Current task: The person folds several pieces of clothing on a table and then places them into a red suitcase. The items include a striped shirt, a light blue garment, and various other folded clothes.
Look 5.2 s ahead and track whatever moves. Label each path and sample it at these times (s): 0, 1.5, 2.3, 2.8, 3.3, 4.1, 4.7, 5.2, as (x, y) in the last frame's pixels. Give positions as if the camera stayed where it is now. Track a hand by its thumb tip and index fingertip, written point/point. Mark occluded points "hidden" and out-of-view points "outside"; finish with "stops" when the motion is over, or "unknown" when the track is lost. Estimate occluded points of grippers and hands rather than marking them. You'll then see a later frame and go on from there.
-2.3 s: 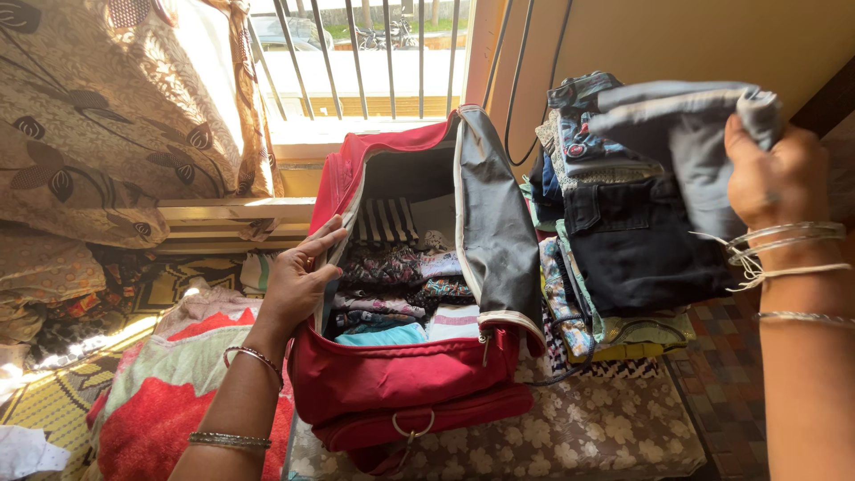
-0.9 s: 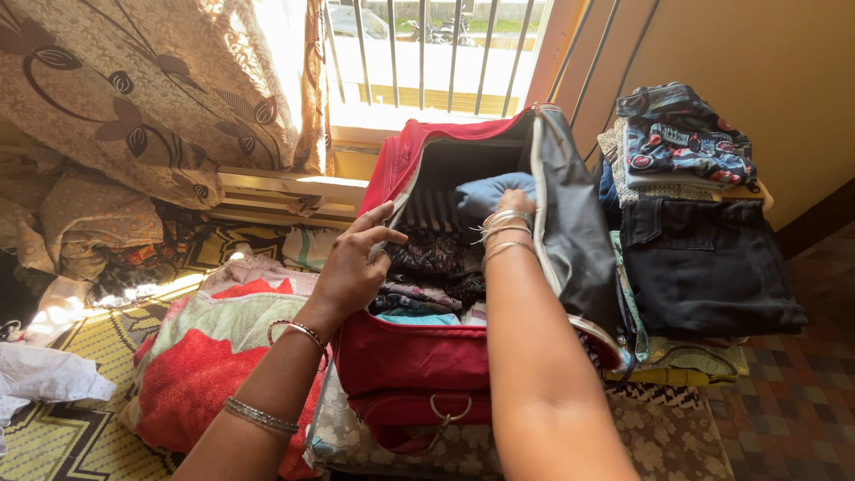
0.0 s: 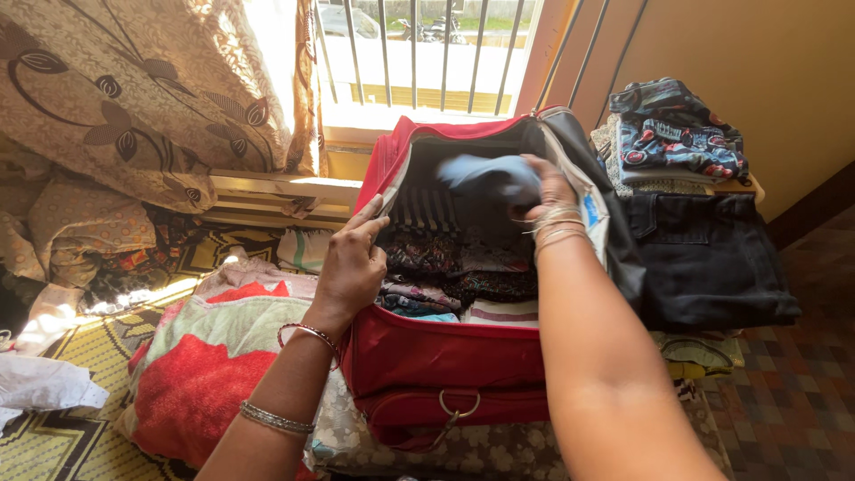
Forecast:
light blue-gray garment: (489, 179) (489, 231) (482, 230) (491, 232) stops
black folded pants: (708, 259) (708, 259) (708, 259) (708, 259) (711, 261) (822, 146) (481, 142) (461, 192)
left hand: (373, 247)/(386, 217) (492, 255)/(490, 240) (473, 275)/(475, 244) (449, 238)/(452, 224) (410, 264)/(431, 226) (401, 249)/(419, 200) (389, 249)/(408, 203) (393, 249)/(408, 203)
right hand: (522, 155)/(520, 158) (493, 252)/(507, 224) (486, 246)/(501, 229) (613, 167)/(620, 146) (649, 249)/(669, 222) (833, 134)/(840, 129) (512, 116)/(516, 117) (481, 159)/(486, 162)

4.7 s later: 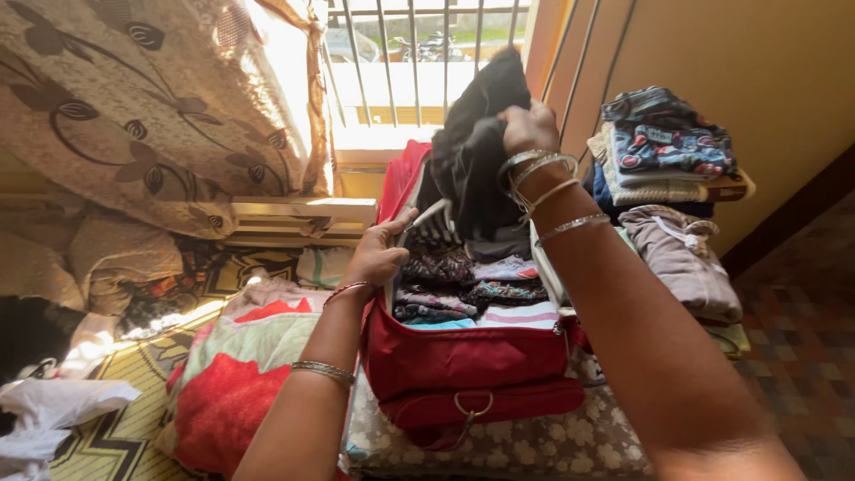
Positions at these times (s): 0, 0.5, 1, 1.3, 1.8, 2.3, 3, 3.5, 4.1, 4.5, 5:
red fabric suitcase: (465, 287) (466, 285) (467, 289) (461, 286) (469, 283) (461, 280) (465, 271) (463, 269) (462, 283) (462, 282) (471, 279)
black folded pants: (481, 150) (465, 198) (447, 226) (443, 223) stops
mauve drawstring garment: (681, 261) (681, 261) (681, 261) (681, 261) (681, 261) (674, 239) (665, 244) (735, 198) (458, 202) (475, 187) (500, 209)
right hand: (508, 123)/(512, 124) (482, 165)/(487, 168) (422, 215)/(433, 208) (406, 252)/(417, 226) (416, 242)/(431, 232) (641, 265)/(681, 216) (657, 264)/(680, 242) (738, 210)/(743, 194) (456, 195)/(470, 199) (482, 189)/(494, 191) (509, 205)/(508, 207)

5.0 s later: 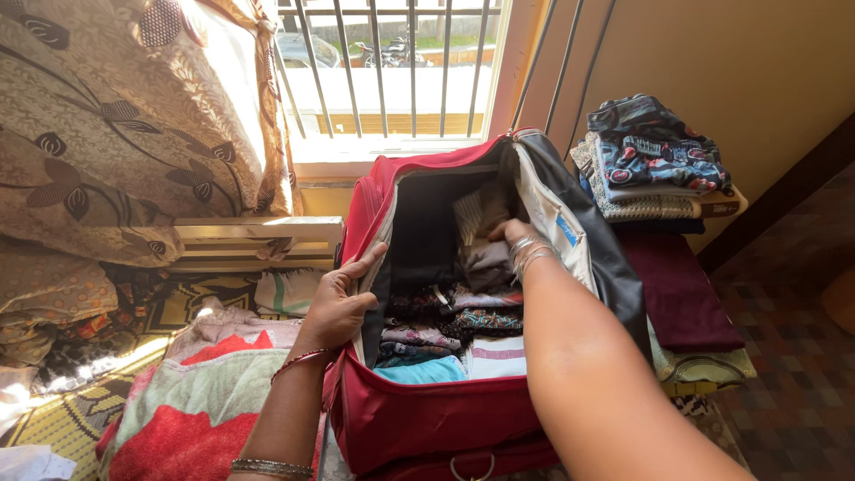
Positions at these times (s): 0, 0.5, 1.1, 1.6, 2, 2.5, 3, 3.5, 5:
red fabric suitcase: (461, 321) (453, 325) (458, 316) (460, 305) (459, 300) (455, 302) (452, 319) (445, 317) (453, 320)
maroon folded garment: (679, 291) (679, 291) (679, 291) (675, 271) (676, 271) (717, 244) (450, 230) (469, 219) (477, 237)
right hand: (494, 230)/(492, 231) (448, 251)/(465, 231) (443, 221)/(452, 218) (652, 306)/(686, 274) (662, 296)/(670, 286) (734, 241)/(737, 241) (462, 212)/(459, 200) (482, 205)/(481, 190) (454, 215)/(468, 197)

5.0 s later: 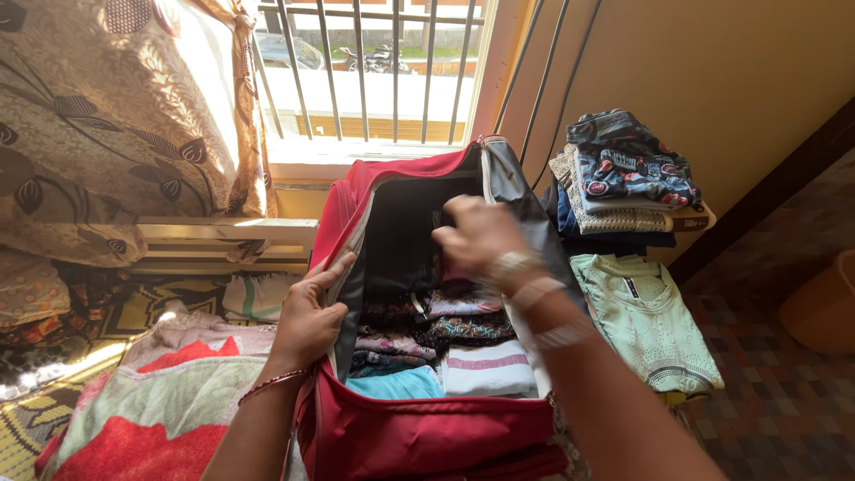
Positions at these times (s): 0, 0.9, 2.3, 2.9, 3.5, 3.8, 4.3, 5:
mint green shirt: (644, 321) (640, 313) (562, 289) (419, 231) (393, 257) (394, 245) (390, 246) (387, 250)
left hand: (338, 312)/(353, 256) (344, 307)/(361, 251) (518, 286)/(538, 285) (406, 230)/(390, 225) (373, 254)/(343, 219) (362, 263)/(344, 224) (377, 260)/(360, 280) (364, 233)/(329, 225)
right hand: (437, 228)/(452, 210) (665, 384)/(634, 325) (623, 312)/(607, 261) (437, 259)/(447, 222) (412, 261)/(428, 227) (407, 274)/(427, 238) (382, 291)/(385, 253) (528, 232)/(550, 226)

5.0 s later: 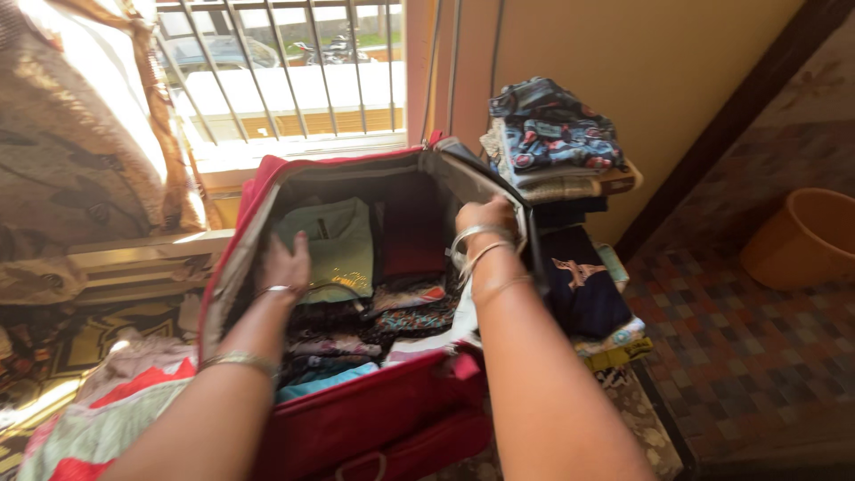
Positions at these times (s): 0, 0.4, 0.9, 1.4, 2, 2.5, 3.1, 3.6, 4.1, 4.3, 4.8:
red fabric suitcase: (363, 314) (371, 313) (371, 313) (371, 313) (371, 313) (371, 313) (388, 322) (394, 321) (383, 318) stops
mint green shirt: (329, 249) (338, 245) (346, 246) stops
navy Eiffel Tower print garment: (580, 281) (579, 275) (577, 270) (621, 230) (439, 120) (355, 233) (426, 238) (422, 242) stops
blue floral shirt: (608, 334) (608, 334) (608, 334) (608, 334) (608, 334) (608, 334) (608, 334) (608, 334) (608, 334) (608, 334) (583, 294)
left hand: (302, 235)/(268, 231) (373, 277)/(351, 248) (410, 201)/(423, 217) (392, 186)/(409, 200) (307, 192)/(375, 177) (362, 222)/(366, 225) (403, 215)/(372, 231) (461, 256)/(442, 224) (455, 280)/(439, 234) (453, 291)/(434, 265) (430, 320)/(409, 282)
right hand: (463, 213)/(486, 204) (503, 197)/(497, 168) (549, 309)/(582, 267) (675, 207)/(648, 211) (532, 42)/(490, 34) (371, 296)/(370, 236) (464, 257)/(460, 215) (457, 263)/(456, 232) (501, 225)/(501, 203) (575, 291)/(574, 256) (589, 369)/(560, 312)

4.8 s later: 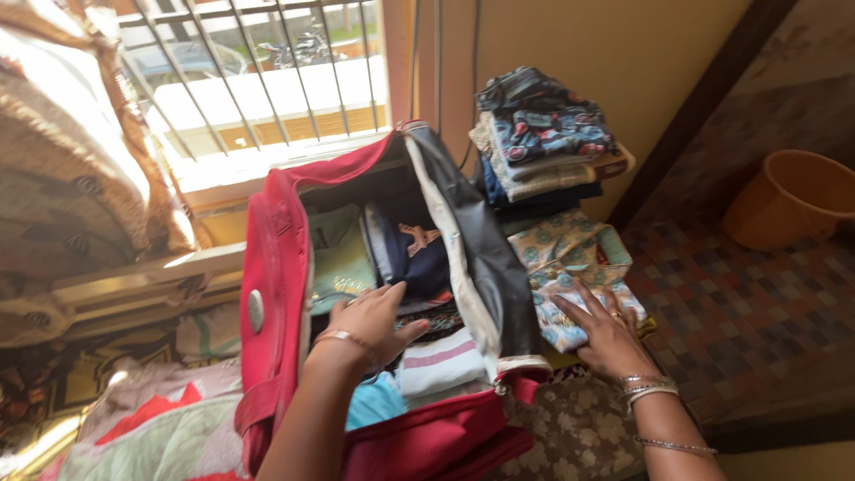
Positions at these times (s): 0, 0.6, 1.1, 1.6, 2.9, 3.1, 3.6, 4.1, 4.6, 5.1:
red fabric suitcase: (381, 327) (381, 327) (381, 327) (381, 327) (357, 333) (362, 336) (366, 342) (359, 335) (363, 325) (360, 323)
blue floral shirt: (577, 278) (618, 235) (390, 309) (284, 315) (311, 262) (313, 257) (320, 262) stops
yellow polo shirt: (568, 355) (568, 355) (568, 355) (568, 355) (568, 355) (568, 355) (568, 355) (568, 355) (578, 290) (560, 282)
left hand: (425, 325)/(400, 287) (412, 269)/(441, 267) (338, 301)/(371, 288) (249, 304)/(296, 261) (227, 334)/(230, 295) (234, 332)/(235, 295) (233, 333)/(235, 296) (241, 327)/(248, 294) (246, 326)/(250, 287) (246, 324)/(250, 287)
right hand: (590, 353)/(555, 298) (626, 241)/(601, 237) (372, 479)/(353, 344) (323, 293)/(317, 251) (330, 263)/(364, 233) (309, 270)/(315, 218) (293, 293)/(313, 255) (396, 249)/(406, 213) (597, 307)/(631, 337) (566, 285)/(563, 296)

